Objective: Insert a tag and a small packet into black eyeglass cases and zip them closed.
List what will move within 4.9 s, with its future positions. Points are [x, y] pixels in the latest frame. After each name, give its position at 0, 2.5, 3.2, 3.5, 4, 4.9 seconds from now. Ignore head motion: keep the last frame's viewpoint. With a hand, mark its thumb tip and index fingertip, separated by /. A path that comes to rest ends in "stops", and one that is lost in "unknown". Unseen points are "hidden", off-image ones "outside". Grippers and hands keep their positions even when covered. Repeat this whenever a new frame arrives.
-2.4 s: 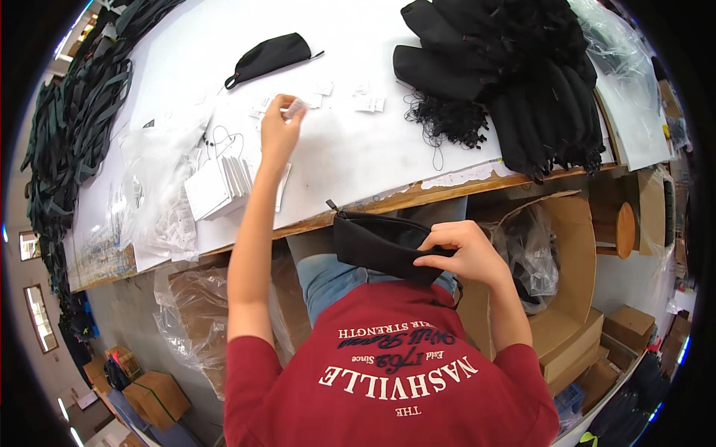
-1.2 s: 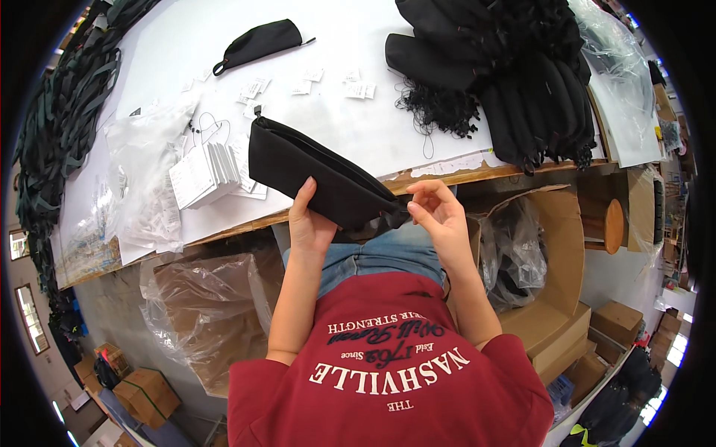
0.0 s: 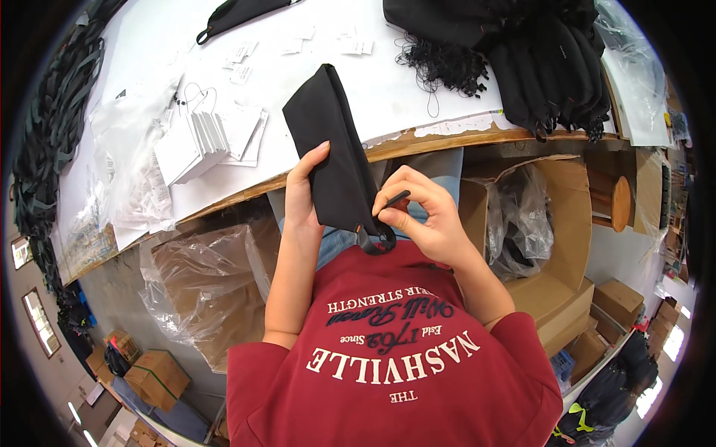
black zippered eyeglass case: [333, 154] [548, 68] stops
printed paper hang tag: hidden hidden [179, 152] [175, 152] [183, 154] [335, 190]
thin black tag string: [433, 104] [441, 118] [448, 110] [484, 54] outside [364, 156]
left hand: [320, 146]/[336, 139] [169, 158]/[144, 155] [176, 154]/[152, 158] [170, 151]/[147, 153] [164, 161]/[156, 160] [344, 191]/[336, 175]
right hand: [380, 215]/[381, 211] [447, 133]/[454, 132] [452, 105]/[459, 107] [485, 53]/[491, 57] outside [364, 171]/[369, 165]

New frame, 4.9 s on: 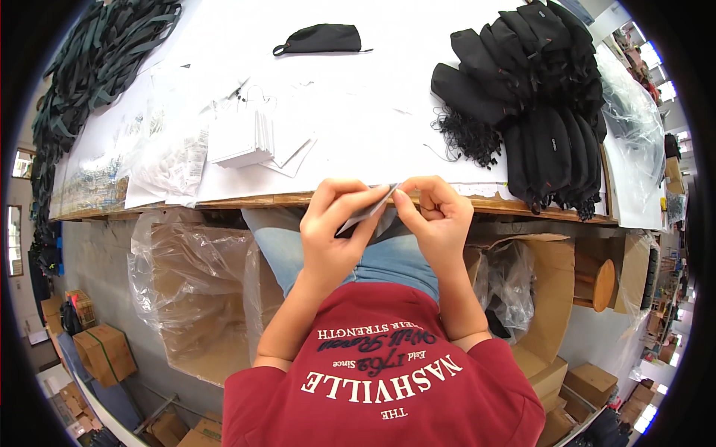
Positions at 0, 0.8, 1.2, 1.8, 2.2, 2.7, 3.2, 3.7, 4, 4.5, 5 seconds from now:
black zippered eyeglass case: [323, 39] [323, 39] [323, 39] [321, 45] [342, 64] [363, 126] [360, 125] [362, 138] [362, 142] [358, 145] [365, 146]
printed paper hang tag: [367, 208] [367, 237] [352, 186] [360, 160] [362, 147] [370, 167] [380, 195] [404, 187] [401, 186] [397, 191] [412, 210]
thin black tag string: [395, 189] [371, 214] [367, 163] [372, 131] [379, 126] [389, 173] [401, 180] [411, 196] [409, 202] [402, 202] hidden
left hand: [378, 206]/[379, 189] [367, 213]/[367, 214] [349, 153]/[348, 156] [280, 66]/[271, 54] [337, 92]/[330, 91] [376, 171]/[375, 165] [367, 168]/[365, 167] [396, 203]/[391, 201] [401, 208]/[394, 206] [396, 211]/[392, 208] [405, 247]/[404, 241]
right hand: [397, 196]/[402, 191] [376, 216]/[381, 208] [364, 179]/[361, 181] [376, 135]/[372, 136] [379, 130]/[375, 133] [392, 178]/[396, 178] [424, 181]/[427, 173] [432, 186]/[431, 176] [418, 195]/[421, 186] [405, 199]/[417, 189] [419, 179]/[416, 181]

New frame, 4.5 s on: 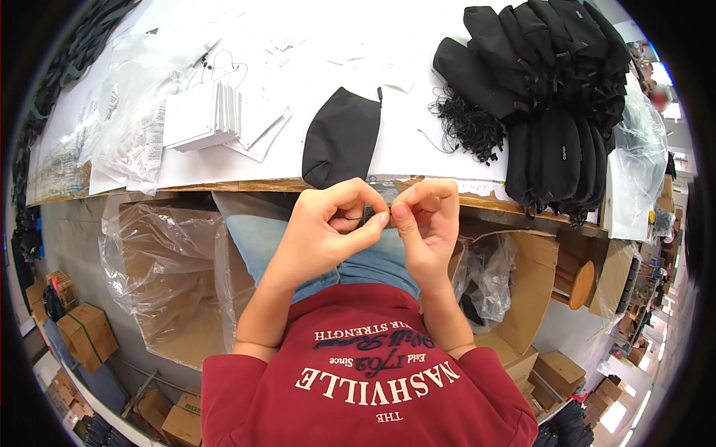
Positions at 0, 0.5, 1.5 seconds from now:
black zippered eyeglass case: [341, 139] [352, 141] [366, 198]
printed paper hang tag: [384, 191] [401, 216] hidden
left hand: [382, 220]/[376, 216] [389, 267]/[388, 263] [338, 213]/[349, 204]
right hand: [393, 208]/[409, 197] [410, 173]/[406, 174] [392, 206]/[398, 202]

